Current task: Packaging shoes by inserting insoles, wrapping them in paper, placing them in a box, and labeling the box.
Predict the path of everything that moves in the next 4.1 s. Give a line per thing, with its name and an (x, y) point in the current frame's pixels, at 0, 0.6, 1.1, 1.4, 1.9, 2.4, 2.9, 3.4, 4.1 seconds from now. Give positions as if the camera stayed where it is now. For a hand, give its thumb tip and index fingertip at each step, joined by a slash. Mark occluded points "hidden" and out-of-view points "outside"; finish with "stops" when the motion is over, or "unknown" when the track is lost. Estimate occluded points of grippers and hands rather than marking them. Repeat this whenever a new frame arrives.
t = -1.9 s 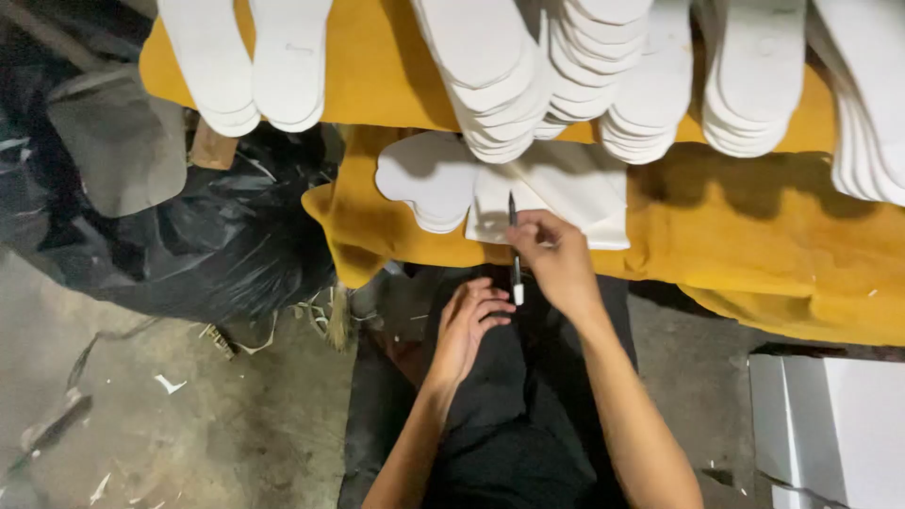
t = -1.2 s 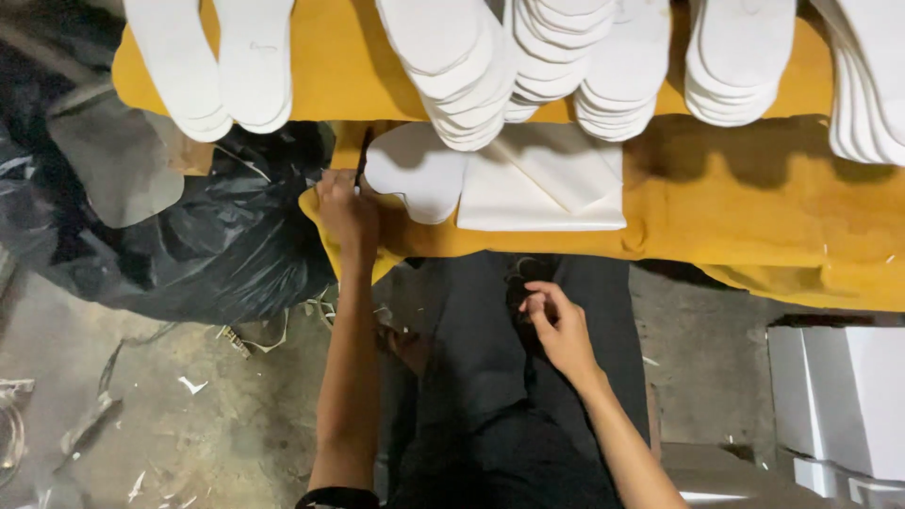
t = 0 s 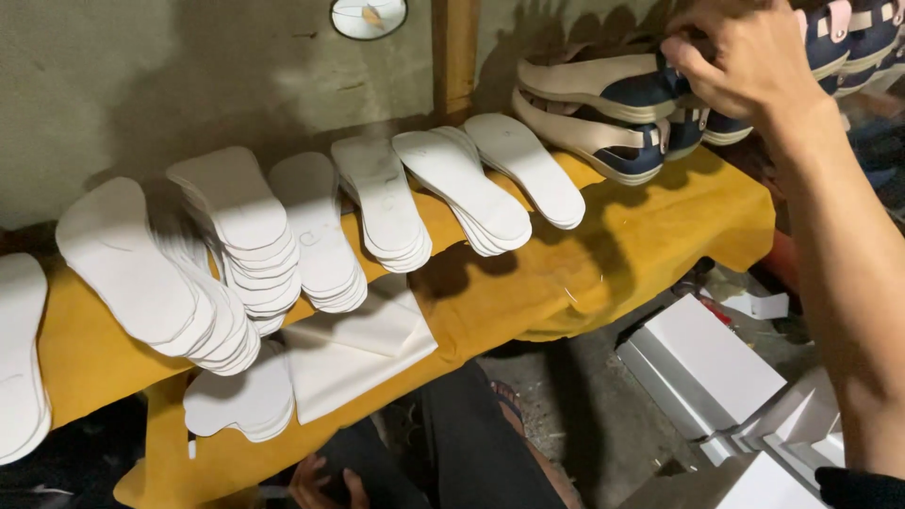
beige, pink and navy sandal: (605, 85) (653, 60) (582, 456) (487, 303) (473, 295) (492, 415) (471, 429) (455, 428) (460, 303)
beige, pink and navy sandal: (622, 49) (710, 20) (582, 389) (531, 287) (511, 279) (504, 285) stops
left hand: (346, 468)/(318, 457) (340, 469)/(311, 449) (339, 475)/(313, 457) (340, 472)/(315, 451) (347, 468)/(320, 447) (388, 443)/(359, 394) (380, 464)/(351, 424) (359, 448)/(346, 418) (393, 485)/(392, 468)
right hand: (668, 44)/(680, 35) (770, 42)/(773, 64) (676, 347)/(686, 374) (526, 323)/(540, 337) (475, 330)/(491, 320) (573, 361)/(553, 363) (538, 383)/(495, 390) (529, 451)/(532, 427) (458, 350)/(480, 316)

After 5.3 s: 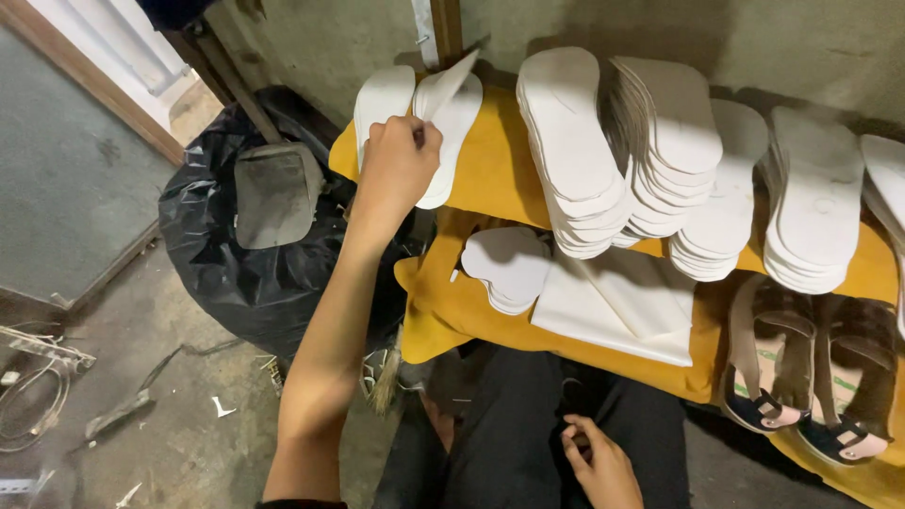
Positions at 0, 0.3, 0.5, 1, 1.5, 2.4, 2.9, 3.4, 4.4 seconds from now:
beige, pink and navy sandal: (771, 353) (771, 353) (771, 353) (771, 353) (771, 353) (736, 350) (633, 398) (626, 438) (625, 466)
white and tan insole: (445, 92) (400, 130) (577, 359) (766, 474) (756, 470) outside outside (640, 501) (634, 508)
left hand: (425, 130)/(418, 148) (392, 211)/(412, 215) (531, 446)/(543, 438) (720, 482)/(729, 456) (767, 431)/(752, 405) (715, 338)/(706, 327) (629, 416)/(606, 374) (602, 455)/(590, 406) (589, 468)/(597, 431)
right hand: (565, 439)/(564, 421) (571, 436)/(566, 422) (612, 451)/(604, 406) (725, 485)/(805, 460) outside/(804, 475) outside outside outside/(668, 487) (615, 496)/(617, 489)

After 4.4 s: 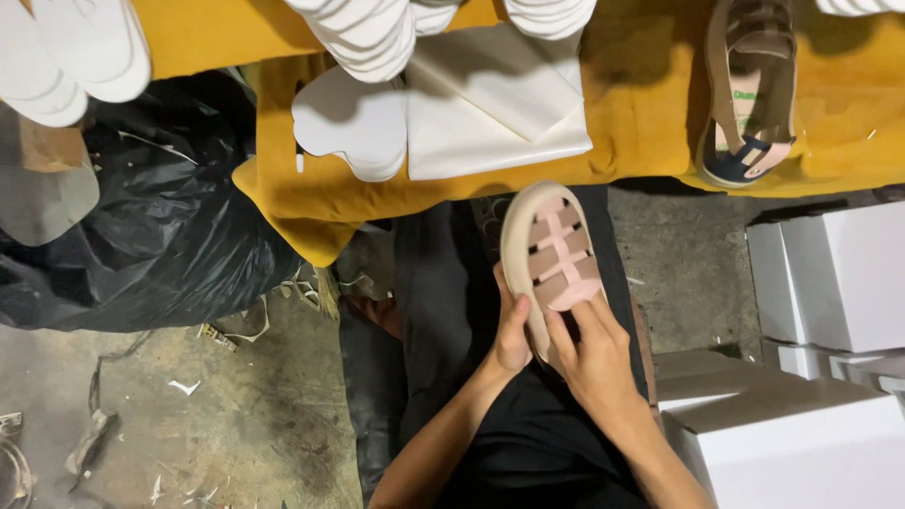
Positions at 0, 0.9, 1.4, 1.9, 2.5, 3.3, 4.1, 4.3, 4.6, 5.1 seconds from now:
beige, pink and navy sandal: (554, 276) (554, 285) (569, 291) (562, 293) (577, 291) (553, 291) (517, 289) (530, 289) (533, 287) (685, 110)
white and tan insole: (573, 311) (558, 318) (566, 317) (557, 322) hidden hidden hidden hidden hidden (684, 115)
left hand: (520, 297)/(520, 253) (511, 280)/(516, 249) (528, 267)/(562, 263) (513, 273)/(564, 274) (538, 288)/(541, 246) (520, 294)/(499, 251) (437, 254)/(408, 228) (446, 253)/(409, 228) (448, 251)/(411, 226) (486, 263)/(466, 232)
right hand: (550, 313)/(551, 303) (558, 386)/(541, 356) (559, 392)/(563, 384) (578, 366)/(552, 336) (551, 342)/(556, 326) (560, 342)/(526, 308) (612, 292)/(584, 298) (620, 287)/(587, 293) (637, 294)/(610, 275) (679, 167)/(709, 193)

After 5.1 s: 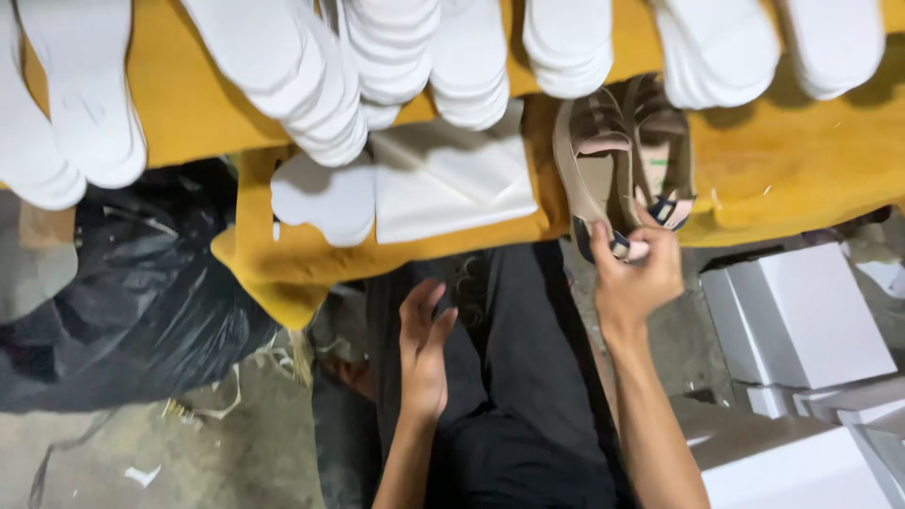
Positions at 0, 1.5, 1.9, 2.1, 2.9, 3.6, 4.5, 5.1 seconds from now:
beige, pink and navy sandal: (660, 148) (660, 148) (660, 148) (660, 148) (660, 148) (660, 148) (666, 163) (667, 206)
white and tan insole: (85, 78) (85, 78) outside outside (91, 83) stops
white and tan insole: (17, 113) (17, 113) (17, 113) (17, 113) outside (563, 269) (707, 297) (791, 311)
left hand: (447, 315)/(428, 288) (76, 149)/(41, 123) (50, 71)/(69, 110) outside/(12, 118) (25, 83)/outside (499, 370)/(492, 365) (636, 212)/(653, 222) (632, 216)/(682, 230)
right hand: (603, 222)/(629, 243) (543, 305)/(526, 285) (554, 316)/(535, 301) (549, 320)/(529, 303) (537, 328)/(517, 314) (517, 352)/(540, 271) (722, 309)/(733, 280) (751, 343)/(780, 308)

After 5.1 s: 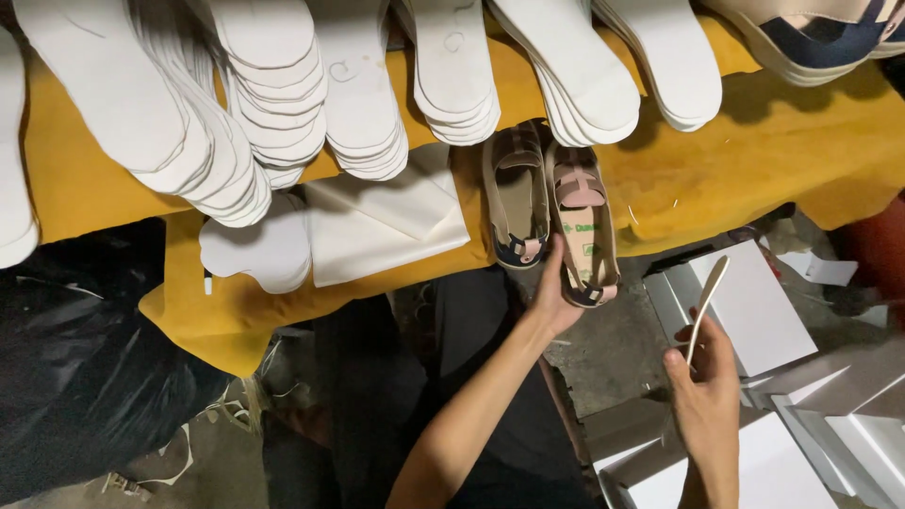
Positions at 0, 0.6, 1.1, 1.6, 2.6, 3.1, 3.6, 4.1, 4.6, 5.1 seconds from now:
beige, pink and navy sandal: (583, 226) (509, 277) (425, 338) (424, 332) (446, 343) (443, 336) (450, 336) (446, 335) (437, 332) (447, 339)
white and tan insole: (703, 311) (576, 372) (475, 388) (464, 363) (473, 364) (462, 362) (464, 363) (460, 366) (444, 368) (463, 372)
left hand: (561, 235)/(608, 243) (474, 323)/(495, 284) (422, 369)/(430, 317) (416, 362)/(418, 318) (441, 372)/(437, 320) (434, 365)/(436, 321) (444, 365)/(448, 328) (448, 363)/(436, 320) (422, 358)/(439, 327) (438, 363)/(443, 325)
right hand: (669, 346)/(693, 310) (564, 411)/(608, 366) (477, 431)/(505, 357) (498, 417)/(491, 397) (468, 400)/(478, 383) (470, 390)/(475, 383) (468, 384)/(471, 379) (456, 377)/(461, 350) (474, 392)/(471, 366) (477, 419)/(481, 393)

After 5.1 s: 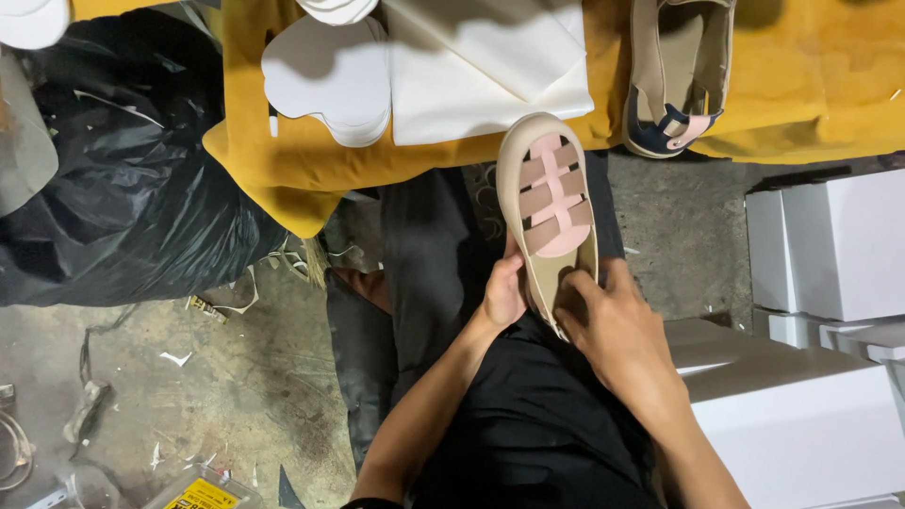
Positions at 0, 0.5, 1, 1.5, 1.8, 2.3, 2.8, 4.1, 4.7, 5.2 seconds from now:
beige, pink and navy sandal: (552, 229) (572, 231) (589, 253) (561, 247) (556, 227) (737, 226) (790, 42) (783, 35) stops
white and tan insole: (557, 269) (577, 274) hidden hidden hidden hidden (794, 51) (782, 45) stops
white lobed paper cutout: (327, 78) (327, 78) (327, 78) (327, 78) (327, 78) (327, 78) (327, 78) (310, 64) (316, 65) (308, 62)
left hand: (524, 254)/(534, 211) (549, 264)/(547, 209) (562, 275)/(555, 235) (551, 247)/(515, 197) (544, 233)/(509, 199) (494, 222)/(475, 193) (349, 144)/(333, 107) (348, 106)/(348, 97) (326, 86)/(330, 91) (324, 93)/(329, 99)
right hand: (560, 320)/(568, 294) (572, 314)/(584, 270) (587, 304)/(584, 277) (613, 327)/(588, 275) (631, 285)/(586, 266) (810, 303)/(896, 245) (768, 104)/(867, 111) (728, 217)/(773, 208) (672, 238)/(704, 221) (622, 248)/(643, 224)

